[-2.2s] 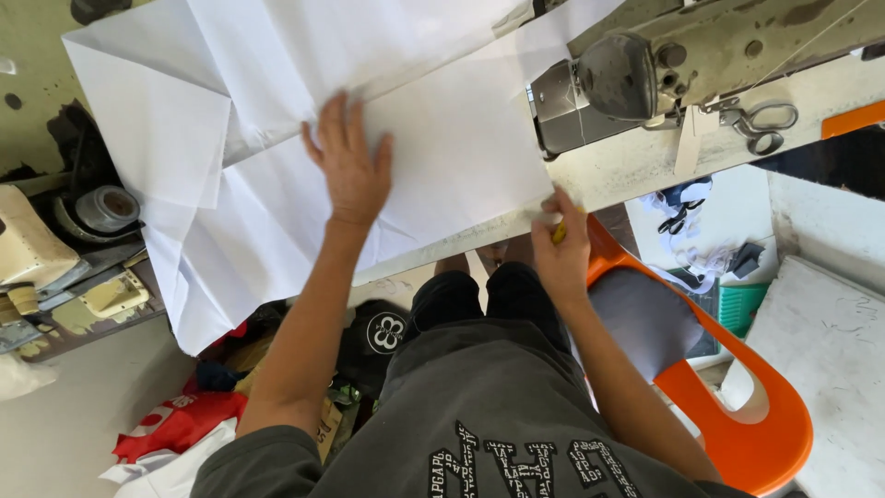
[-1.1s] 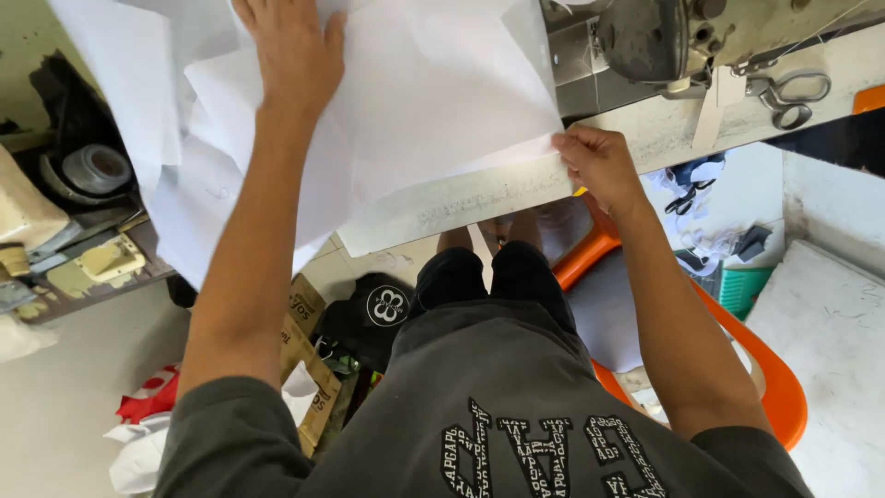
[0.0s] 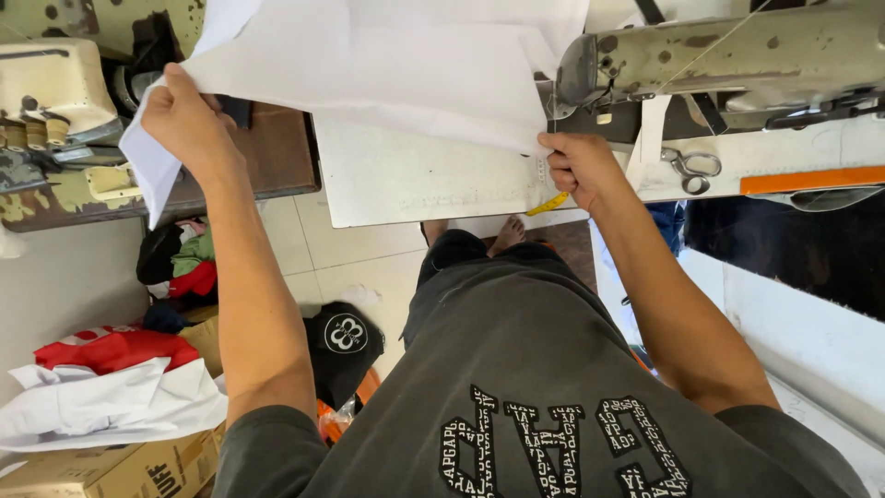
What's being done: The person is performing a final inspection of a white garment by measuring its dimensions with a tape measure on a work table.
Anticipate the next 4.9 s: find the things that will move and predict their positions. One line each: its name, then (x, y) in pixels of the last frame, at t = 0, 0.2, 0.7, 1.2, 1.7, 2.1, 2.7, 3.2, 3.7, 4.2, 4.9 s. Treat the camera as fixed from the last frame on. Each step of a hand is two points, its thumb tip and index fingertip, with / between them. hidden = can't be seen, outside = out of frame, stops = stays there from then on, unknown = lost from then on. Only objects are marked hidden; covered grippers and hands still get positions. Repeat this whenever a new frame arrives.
large white fabric piece: (373, 62) (361, 70) (360, 127) (364, 134) (371, 116) (363, 107) (353, 78) stops
yellow tape measure: (549, 205) (547, 202) (536, 172) (535, 160) (528, 195) (555, 168) (470, 142) (500, 147) (502, 157) stops
left hand: (169, 70)/(196, 101) (141, 93)/(169, 136) (270, 178)/(279, 177) (255, 171)/(271, 150) (280, 190)/(291, 187) (365, 160)/(356, 132) (429, 120)/(479, 145) (503, 103)/(500, 79) (509, 137)/(505, 101) stops
right hand: (541, 138)/(563, 150) (540, 138)/(564, 164) (525, 191)/(524, 202) (522, 174)/(521, 188) (522, 187)/(529, 180) (539, 199)/(553, 182) (483, 158)/(484, 128) (506, 183)/(500, 187) (502, 207)/(497, 210) (504, 213)/(500, 212) (504, 215)/(501, 211)

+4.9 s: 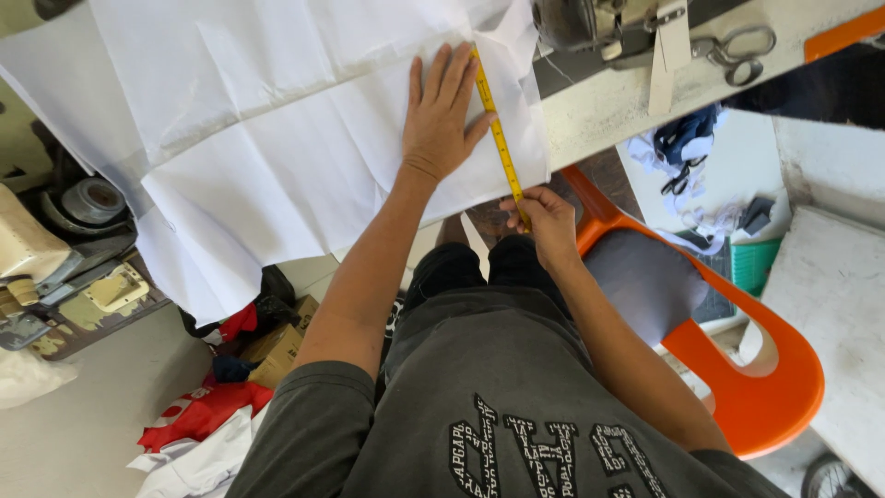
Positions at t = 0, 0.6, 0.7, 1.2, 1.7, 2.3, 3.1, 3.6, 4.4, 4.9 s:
large white fabric piece: (290, 122) (290, 122) (282, 112) (272, 112) (279, 69) (324, 87) (224, 212) (252, 168) (241, 143) (265, 138)
yellow tape measure: (498, 138) (562, 227) (565, 213) (522, 97) (538, 133) (571, 66) (582, 77) (560, 97) (537, 101) (549, 94)
left hand: (498, 108)/(475, 57) (366, 92)/(334, 58) (339, 107)/(302, 79) (246, 122)/(244, 130) (286, 24)/(273, 37) (261, 349)/(272, 336) (14, 433)/(32, 412) (60, 323)/(71, 325) (299, 77)/(252, 38) (266, 45)/(256, 54)
right hand: (518, 199)/(513, 195) (628, 230)/(644, 213) (630, 217)/(642, 195) (511, 161)/(505, 156) (533, 156)/(546, 175) (580, 106)/(583, 117) (582, 114)/(581, 127) (559, 138)/(560, 161) (526, 125)/(526, 151) (528, 115)/(527, 110)

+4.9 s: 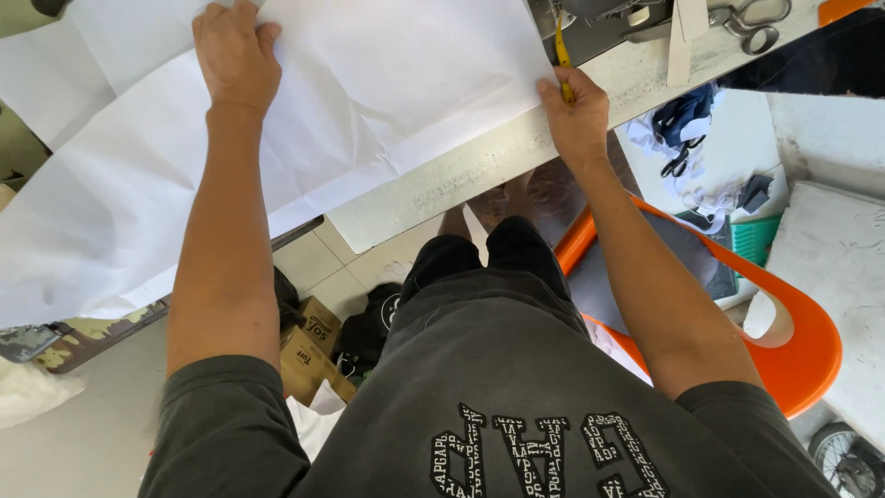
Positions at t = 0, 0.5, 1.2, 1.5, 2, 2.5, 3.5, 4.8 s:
large white fabric piece: (277, 118) (285, 121) (285, 102) (287, 101) (281, 85) (274, 77) (297, 166) (439, 167)
yellow tape measure: (563, 62) (592, 88) (493, 155) (488, 167) (490, 173) (496, 172) (513, 43) (635, 183)
left hand: (267, 29)/(258, 38) (296, 59)/(275, 70) (404, 34)/outside outside outside outside (404, 188)/(373, 159) (447, 151)/(447, 153)
right hand: (542, 85)/(540, 81) (572, 133)/(573, 111) (486, 173)/(490, 146) (486, 180)/(486, 155) (488, 184)/(485, 157) (487, 192)/(482, 160) (467, 96)/(457, 64) (829, 271)/(809, 246)

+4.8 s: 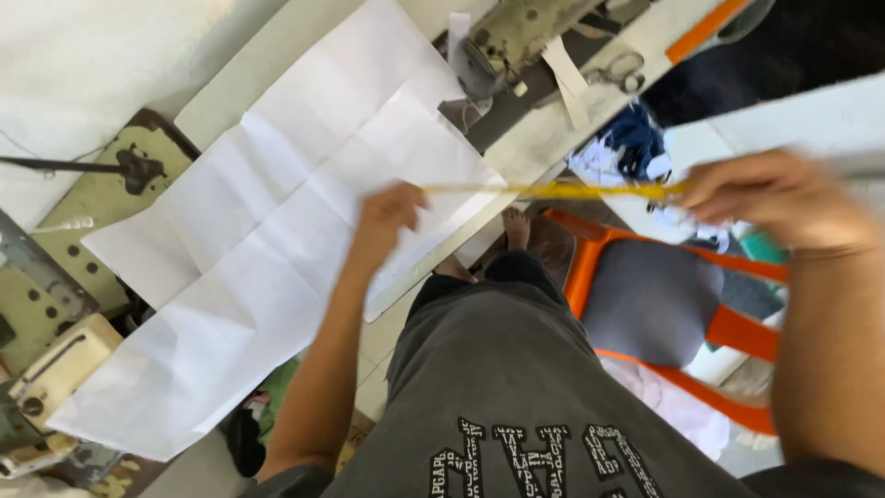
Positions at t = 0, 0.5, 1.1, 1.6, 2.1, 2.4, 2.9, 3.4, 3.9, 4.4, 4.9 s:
large white fabric piece: (283, 235) (283, 235) (283, 235) (306, 206) (286, 256) (283, 253) (303, 231) (296, 247) (299, 248) (291, 256) (292, 258)
yellow tape measure: (567, 191) (573, 378) (437, 348) stops
metal scissors: (611, 73) (611, 73) (611, 73) (611, 73) (611, 73) (611, 73) (611, 73) (608, 78) (555, 220) (432, 160) (468, 171)
narrow white fabric scrap: (459, 39) (459, 39) (459, 39) (459, 39) (459, 39) (459, 39) (492, 99) (437, 74) stops
left hand: (415, 198)/(416, 200) (25, 125)/(12, 108) (336, 160)/(318, 146) (364, 138)/(352, 143) (344, 197)/(333, 203) (337, 197)/(331, 205) (336, 196)/(329, 201) (362, 179)/(355, 172) (384, 169)/(365, 151) (380, 169)/(361, 153) (372, 178)/(349, 161)

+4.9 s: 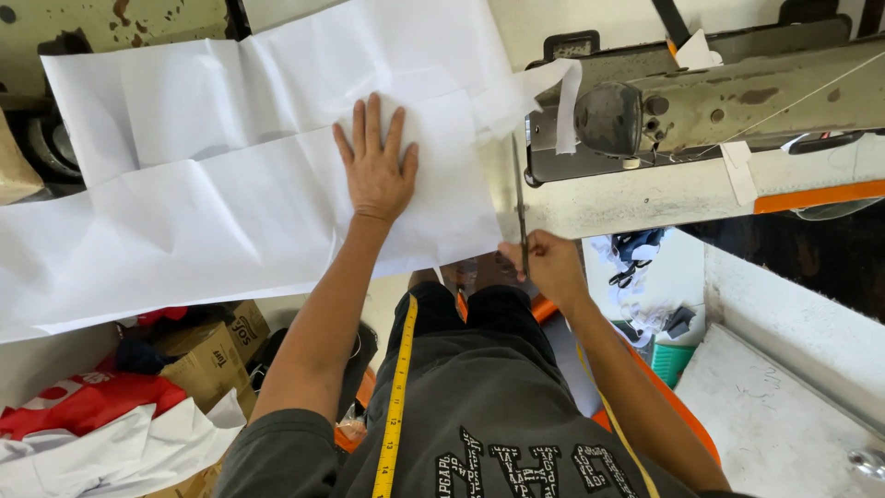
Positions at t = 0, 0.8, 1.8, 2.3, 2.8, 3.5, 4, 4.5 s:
large white fabric piece: (277, 166) (277, 166) (277, 166) (277, 166) (283, 151) (295, 163) (272, 188) (309, 154)
metal scissors: (521, 214) (505, 192) (645, 191) stops
narrow white fabric scrap: (567, 90) (567, 90) (567, 90) (569, 287) (593, 328) (625, 383) stops
left hand: (416, 145)/(403, 111) (410, 150)/(397, 117) (408, 152)/(393, 119) (412, 149)/(401, 113) (440, 143)/(433, 108) (416, 128)/(406, 128) (361, 142)/(358, 141) (419, 108)/(413, 112)
right hand: (496, 246)/(520, 262) (518, 197)/(487, 222) (537, 191)/(550, 150) (621, 335)/(611, 315) (496, 235)/(501, 207) (512, 150)/(512, 142) outside/(551, 19) (431, 204)/(439, 170)

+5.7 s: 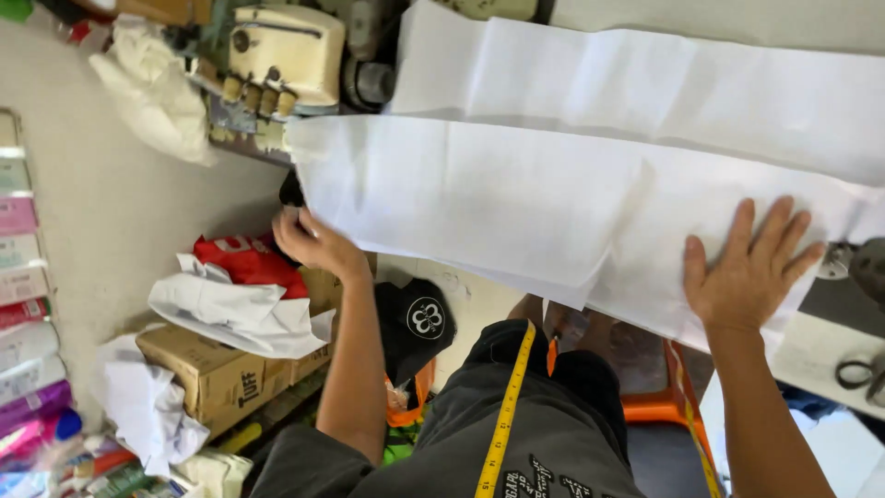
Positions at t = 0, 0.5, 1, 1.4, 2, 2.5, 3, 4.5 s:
large white fabric piece: (595, 166) (550, 173) (587, 150) (556, 148) (550, 139) (545, 134) (541, 143) (531, 147)
left hand: (315, 211)/(312, 212) (291, 225)/(276, 212) (392, 177)/(393, 151) (634, 215)/(659, 183) (652, 136)/(649, 132) (659, 138)/(656, 126) (620, 285)/(634, 226) (561, 279)/(593, 239)
right hand: (696, 236)/(753, 199) (685, 245)/(742, 200) (656, 228)/(707, 188) (630, 208)/(673, 168) (645, 208)/(682, 176) (648, 207)/(685, 171) (635, 245)/(662, 213) (608, 293)/(649, 273)

